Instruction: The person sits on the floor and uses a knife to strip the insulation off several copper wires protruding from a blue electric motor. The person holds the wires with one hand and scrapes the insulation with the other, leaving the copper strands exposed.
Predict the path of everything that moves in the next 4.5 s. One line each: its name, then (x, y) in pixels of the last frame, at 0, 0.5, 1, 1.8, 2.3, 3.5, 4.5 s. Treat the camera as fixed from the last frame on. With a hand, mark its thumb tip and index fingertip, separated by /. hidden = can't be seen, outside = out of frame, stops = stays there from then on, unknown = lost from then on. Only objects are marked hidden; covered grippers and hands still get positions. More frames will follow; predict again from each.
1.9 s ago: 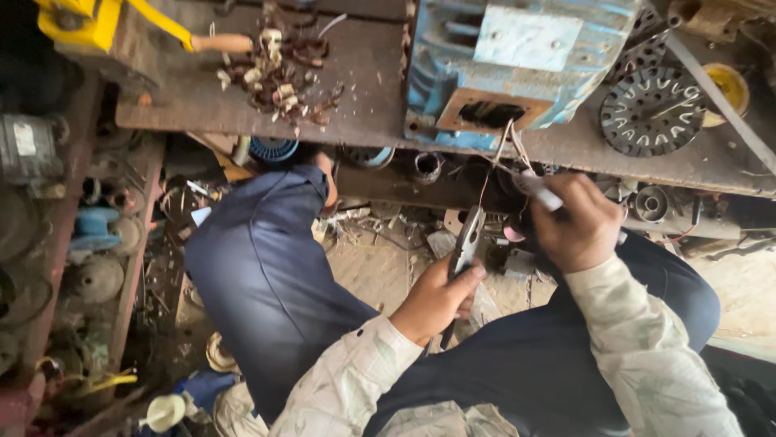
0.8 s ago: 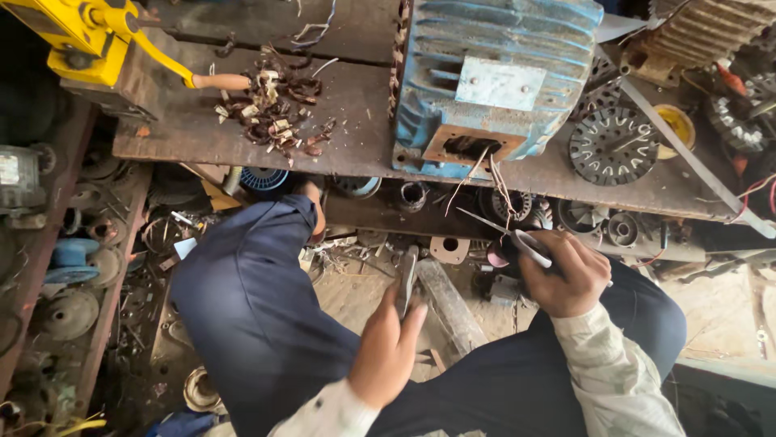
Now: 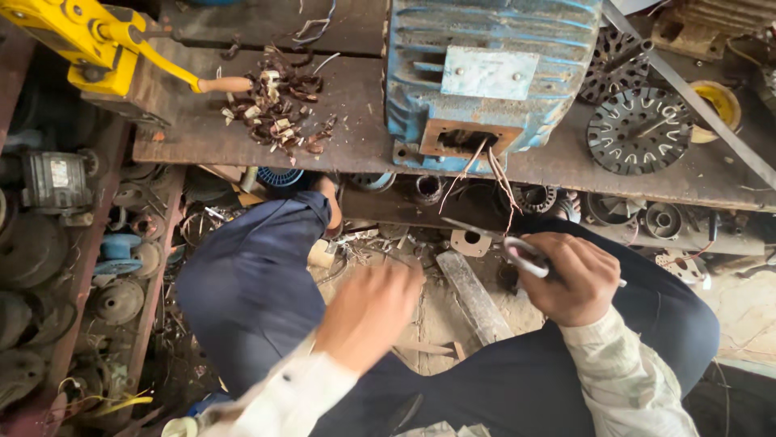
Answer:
metal scissors: (509, 245) (525, 231) (492, 230) (485, 238) (487, 238) (521, 253) (522, 244)
single sleeved copper lead wire: (462, 176) (476, 179) (480, 190) (479, 192) (478, 189) (464, 178) (466, 169)
left hand: (397, 301)/(405, 270) (440, 202)/(462, 197) (451, 222)/(473, 211) (448, 220)/(469, 209) (446, 221)/(468, 210) (450, 219)/(441, 191) (448, 178)/(455, 153)
right hand: (523, 249)/(528, 236) (535, 231)/(536, 220) (509, 231)/(511, 221) (492, 245)/(499, 227) (495, 237)/(499, 224) (524, 251)/(533, 238) (526, 243)/(530, 230)

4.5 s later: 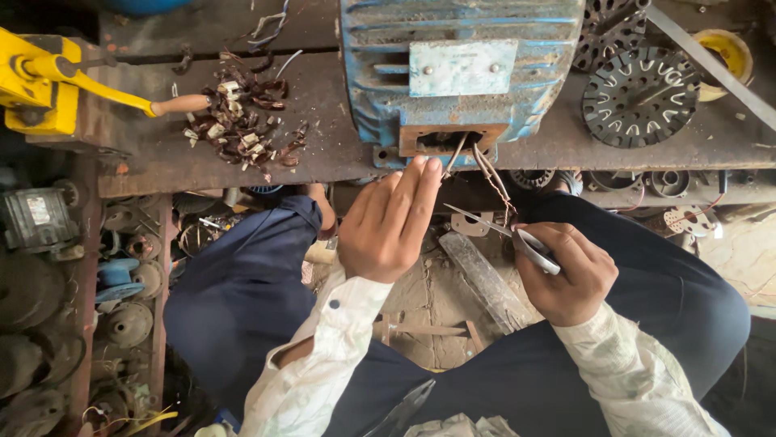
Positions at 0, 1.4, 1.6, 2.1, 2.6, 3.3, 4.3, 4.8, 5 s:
metal scissors: (519, 240) (496, 224) (502, 212) (478, 240) (510, 240) (491, 209) (505, 207) (482, 234) (466, 241)
single sleeved copper lead wire: (446, 171) (467, 184) (469, 184) (451, 180) (456, 181) (466, 177) (452, 173) (452, 182) (453, 183)
left hand: (428, 181)/(430, 157) (452, 235)/(465, 186) (450, 245)/(463, 190) (437, 262)/(466, 205) (449, 225)/(446, 176) (415, 213)/(456, 191) (436, 235)/(432, 186) (419, 224)/(444, 185) (431, 228)/(442, 184)
right hand: (523, 238)/(526, 225) (496, 230)/(498, 221) (495, 226)/(499, 215) (479, 243)/(480, 225) (529, 243)/(532, 229) (505, 227)/(503, 200) (500, 215)/(502, 199) (481, 239)/(483, 220) (478, 243)/(478, 223)

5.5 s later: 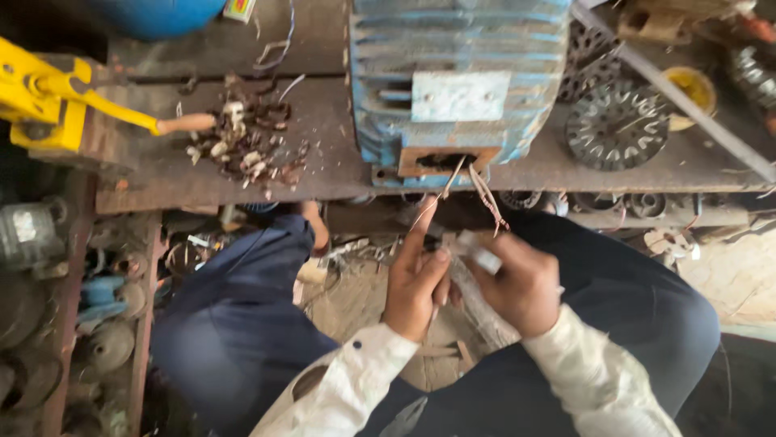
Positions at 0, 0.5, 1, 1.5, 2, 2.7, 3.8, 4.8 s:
metal scissors: (469, 248) (531, 247) (511, 250) (520, 256) (487, 227) (494, 223) (494, 225) (468, 222)
left hand: (442, 250)/(431, 203) (406, 240)/(412, 214) (415, 219)/(435, 232) (430, 225)/(416, 213) (437, 235)/(421, 214) (442, 244)/(415, 201) (417, 239)/(426, 216) (439, 250)/(431, 259)
right hand: (469, 253)/(477, 234) (520, 258)/(524, 248) (507, 259)/(515, 243) (510, 256)/(516, 243) (501, 245)/(503, 226) (498, 236)/(493, 225) (497, 242)/(505, 233) (496, 248)/(488, 229)

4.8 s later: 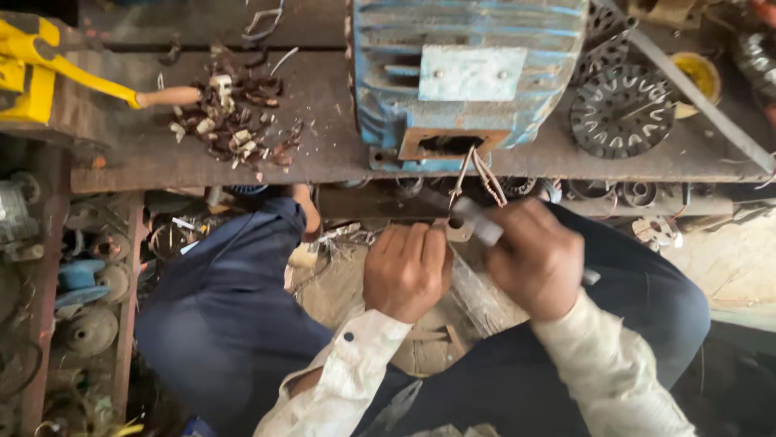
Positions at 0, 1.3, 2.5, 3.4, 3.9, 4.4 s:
metal scissors: (469, 216) (501, 239) (482, 234) (471, 238) (481, 240) (463, 268)
left hand: (439, 244)/(431, 253) (441, 227)/(448, 193) (413, 231)/(442, 191) (441, 252)/(448, 188) (442, 250)/(448, 190) (444, 259)/(452, 192)
right hand: (496, 244)/(489, 224) (500, 245)/(504, 235) (480, 241)/(489, 237) (488, 243)/(485, 231) (482, 244)/(488, 232) (475, 263)/(480, 254)

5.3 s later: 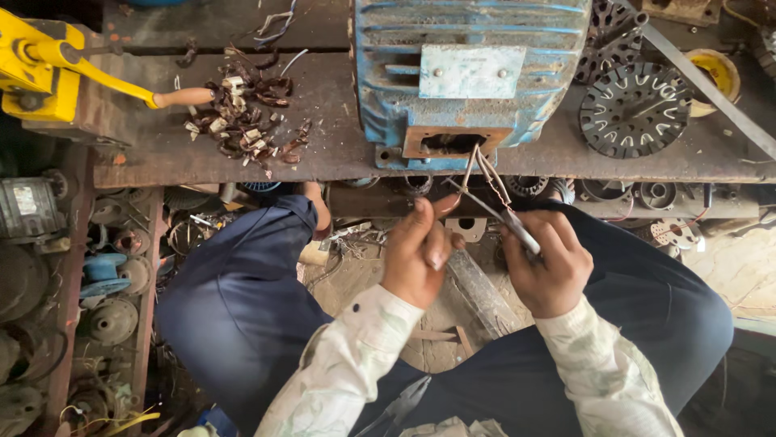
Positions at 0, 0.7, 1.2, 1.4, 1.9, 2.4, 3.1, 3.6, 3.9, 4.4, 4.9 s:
metal scissors: (507, 220) (461, 241) (480, 232) (504, 245) (559, 241) (498, 219) (483, 235) (493, 226) (504, 216) (503, 219) (506, 228)
single sleeved copper lead wire: (464, 186) (459, 185) (461, 184) (464, 183) (470, 183) (454, 185) (454, 187) (455, 189) (457, 183) (453, 184) (449, 179)
left hand: (418, 197)/(460, 199) (420, 212)/(455, 200) (424, 221)/(453, 219) (440, 216)/(448, 207) (455, 238)/(449, 234) (422, 216)/(431, 222) (423, 219)/(426, 223) (428, 222)/(431, 225) (428, 226)/(432, 228) (437, 229)/(437, 228) (449, 247)/(445, 244)
right hand: (511, 228)/(517, 219) (487, 251)/(483, 234) (493, 240)/(498, 223) (509, 251)/(512, 234) (556, 235)/(565, 221) (504, 229)/(508, 219) (489, 243)/(495, 234) (493, 235)/(502, 224) (507, 234)/(510, 221) (504, 237)/(507, 228) (500, 234)/(507, 230)

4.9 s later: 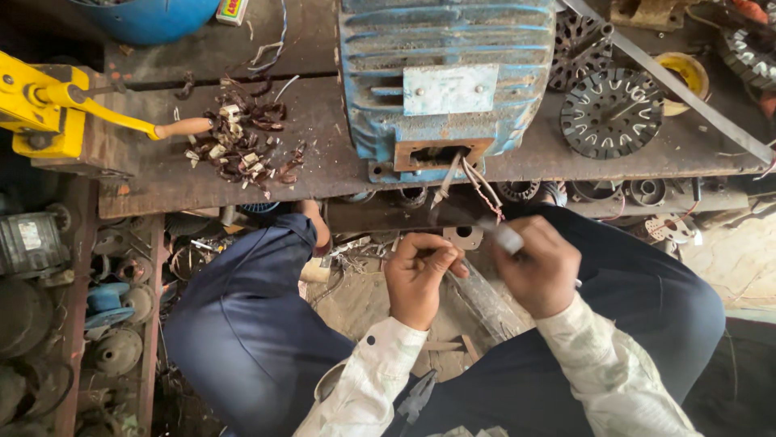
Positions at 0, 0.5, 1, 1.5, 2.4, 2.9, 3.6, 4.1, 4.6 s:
metal scissors: (500, 233) (516, 253) (465, 240) (485, 230) (533, 244) (489, 243) (473, 235) (477, 245) (476, 249)
single sleeved copper lead wire: (444, 189) (442, 185) (448, 196) (446, 192) (424, 176) (430, 180) (442, 193) stops
left hand: (448, 254)/(444, 251) (437, 226)/(422, 190) (427, 230)/(452, 220) (432, 230)/(448, 218) (422, 212)/(427, 195) (406, 192)/(412, 182) (429, 223)/(425, 210) (424, 233)/(424, 226) (424, 234)/(423, 228)
right hand: (495, 239)/(501, 235) (513, 256)/(514, 241) (485, 242)/(487, 229) (493, 234)/(496, 229) (538, 247)/(540, 234) (497, 252)/(499, 234) (486, 243)/(489, 235) (480, 244)/(491, 232) (494, 247)/(488, 238)

